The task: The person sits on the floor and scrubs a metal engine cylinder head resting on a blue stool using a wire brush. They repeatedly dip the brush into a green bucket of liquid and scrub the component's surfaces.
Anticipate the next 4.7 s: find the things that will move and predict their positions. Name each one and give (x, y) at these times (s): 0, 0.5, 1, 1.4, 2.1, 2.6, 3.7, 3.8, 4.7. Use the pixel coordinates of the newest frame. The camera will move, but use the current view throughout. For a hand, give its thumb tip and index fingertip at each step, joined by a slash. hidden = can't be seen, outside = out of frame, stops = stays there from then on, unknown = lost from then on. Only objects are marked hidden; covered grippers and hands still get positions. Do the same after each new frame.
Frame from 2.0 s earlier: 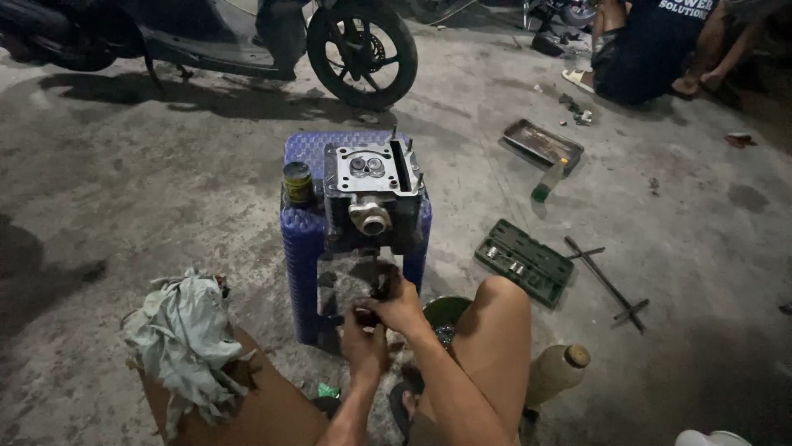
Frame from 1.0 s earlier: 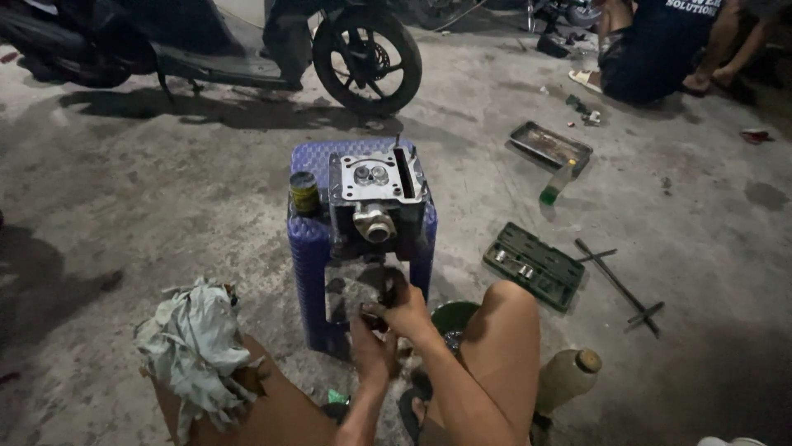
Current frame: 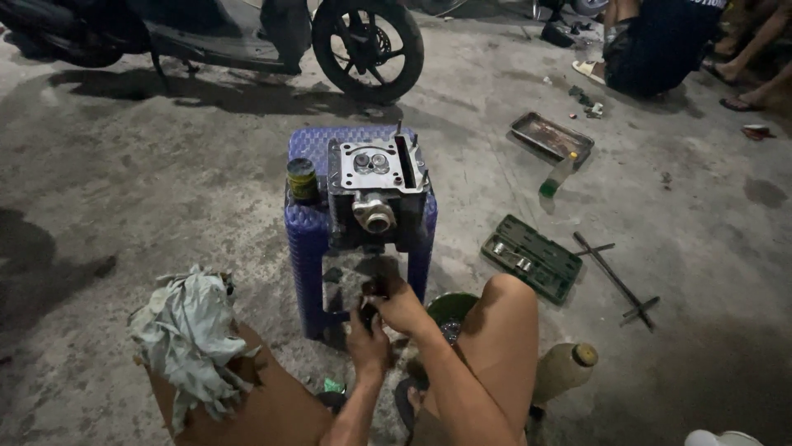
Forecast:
left hand: (375, 321)/(361, 302) (381, 317)/(366, 313) (385, 321)/(371, 307) (382, 321)/(364, 302) (377, 316)/(368, 303) (381, 321)/(377, 310) (383, 312)/(378, 297) (376, 313)/(374, 298) (384, 315)/(374, 303)
right hand: (372, 299)/(370, 281) (366, 301)/(375, 279) (372, 298)/(379, 287) (371, 300)/(380, 283) (373, 300)/(375, 287) (365, 301)/(379, 284) (374, 291)/(372, 273) (386, 291)/(376, 267) (372, 291)/(381, 268)

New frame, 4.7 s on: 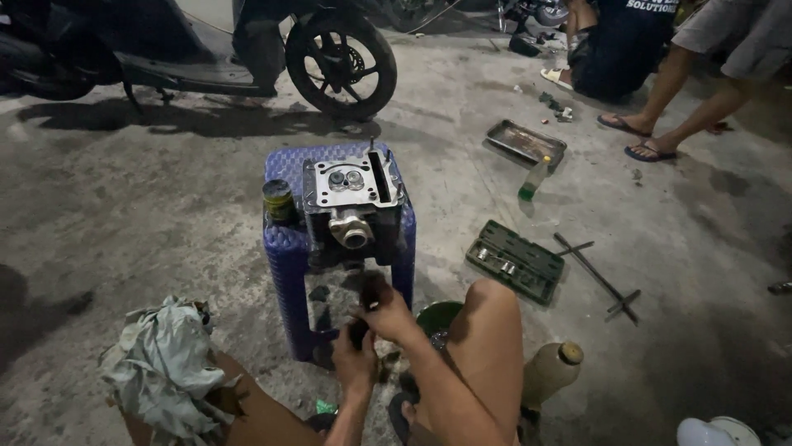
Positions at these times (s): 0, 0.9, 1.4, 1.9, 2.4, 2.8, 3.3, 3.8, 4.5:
left hand: (369, 335)/(358, 323) (377, 338)/(345, 314) (367, 339)/(345, 316) (361, 338)/(344, 316) (371, 340)/(350, 314) (373, 331)/(357, 320) (363, 341)/(346, 319) (371, 339)/(360, 324) (369, 340)/(341, 315)
right hand: (354, 311)/(362, 287) (357, 316)/(361, 291) (355, 315)/(362, 287) (360, 315)/(355, 291) (355, 316)/(363, 286) (362, 313)/(364, 288) (356, 314)/(356, 300) (356, 317)/(360, 299) (351, 322)/(363, 305)

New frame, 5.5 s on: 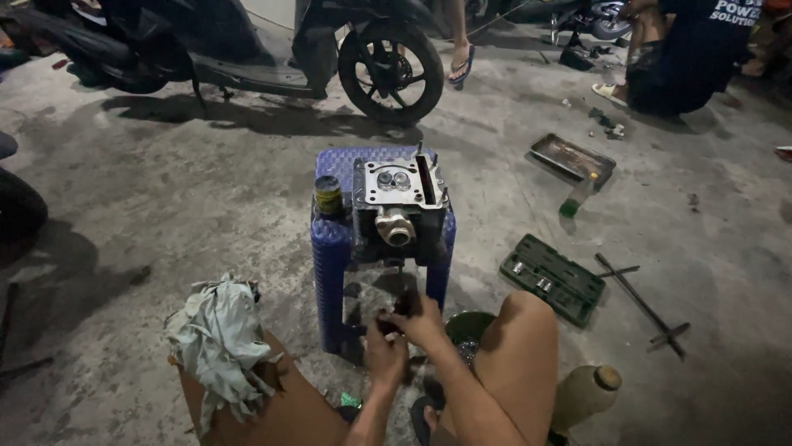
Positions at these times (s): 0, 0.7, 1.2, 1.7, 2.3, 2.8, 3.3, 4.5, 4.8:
left hand: (397, 338)/(388, 319) (395, 334)/(379, 313) (395, 340)/(379, 313) (400, 337)/(381, 311) (398, 334)/(374, 314) (397, 335)/(377, 307) (399, 330)/(382, 312) (395, 333)/(387, 317) (396, 332)/(381, 308)
right hand: (388, 318)/(400, 306) (392, 316)/(397, 289) (390, 320)/(403, 281) (396, 316)/(401, 288) (399, 315)/(401, 279) (389, 317)/(399, 298) (401, 313)/(401, 301) (388, 317)/(386, 290) (386, 313)/(391, 297)

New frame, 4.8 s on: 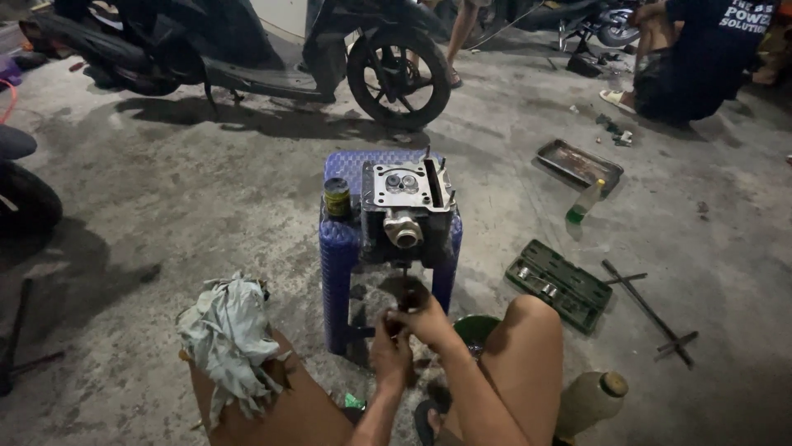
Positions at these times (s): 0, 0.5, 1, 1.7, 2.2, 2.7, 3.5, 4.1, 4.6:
left hand: (402, 333)/(388, 309) (406, 334)/(403, 321) (407, 333)/(396, 316) (411, 335)/(397, 318) (411, 335)/(396, 318) (411, 335)/(395, 316) (411, 334)/(401, 321) stops
right hand: (393, 314)/(398, 298) (416, 293)/(423, 280) (424, 291)/(423, 277) (418, 291)/(412, 274) (420, 292)/(424, 273) (415, 287)/(425, 268) (415, 284)/(419, 272) (407, 281)/(405, 266) (425, 292)/(426, 270)

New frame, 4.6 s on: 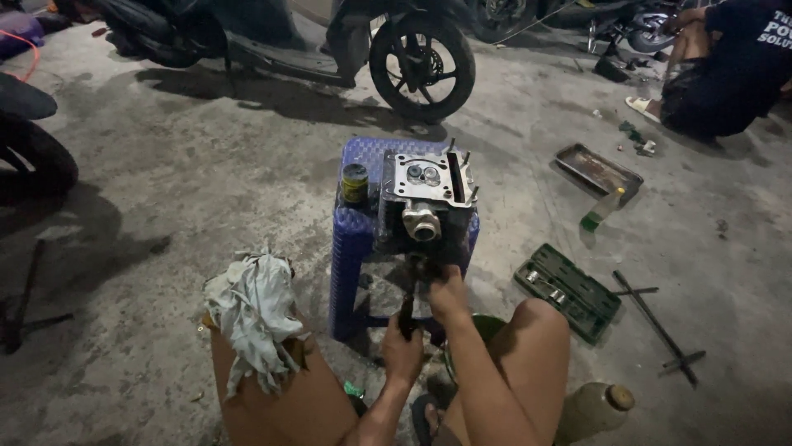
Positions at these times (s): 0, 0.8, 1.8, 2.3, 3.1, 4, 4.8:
right hand: (436, 285)/(439, 263) (426, 275)/(428, 261) (423, 280)/(422, 265) (430, 283)/(434, 267) (421, 279)/(423, 261) (414, 290)/(422, 279) (417, 286)/(415, 285)

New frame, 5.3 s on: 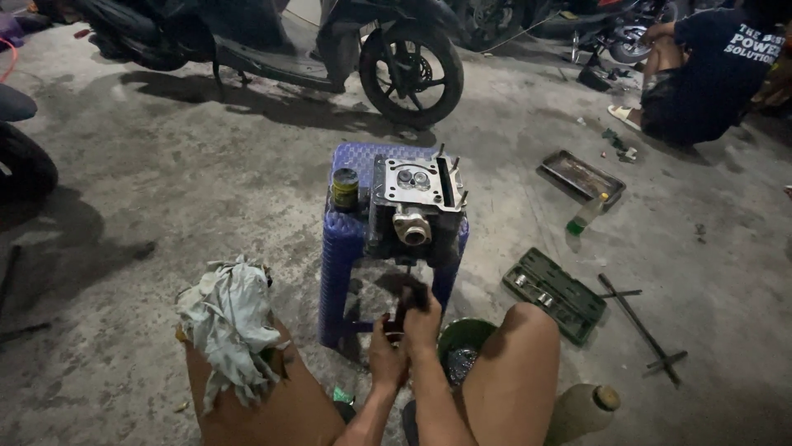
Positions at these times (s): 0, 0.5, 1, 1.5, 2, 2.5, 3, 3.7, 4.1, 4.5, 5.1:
dark rod-shaped hand tool: (402, 310) (403, 312) (402, 310) (400, 311) (399, 305) (411, 301) (411, 296) (413, 300) (411, 308) (415, 303) (415, 300)
left hand: (407, 338)/(392, 317) (407, 338)/(393, 318) (404, 340)/(391, 317) (408, 337)/(398, 317) (408, 333)/(398, 313) (414, 332)/(410, 318) (410, 332)/(405, 316) (417, 339)/(412, 322) (414, 338)/(408, 324) stops
right hand: (410, 293)/(406, 288) (401, 293)/(410, 286) (413, 299)/(414, 282) (405, 295)/(408, 283) (403, 297)/(415, 280) (416, 301)/(418, 279) (401, 292)/(423, 276) (407, 297)/(429, 279) (420, 298)/(420, 281) (421, 293)/(424, 277) (419, 298)/(424, 276)

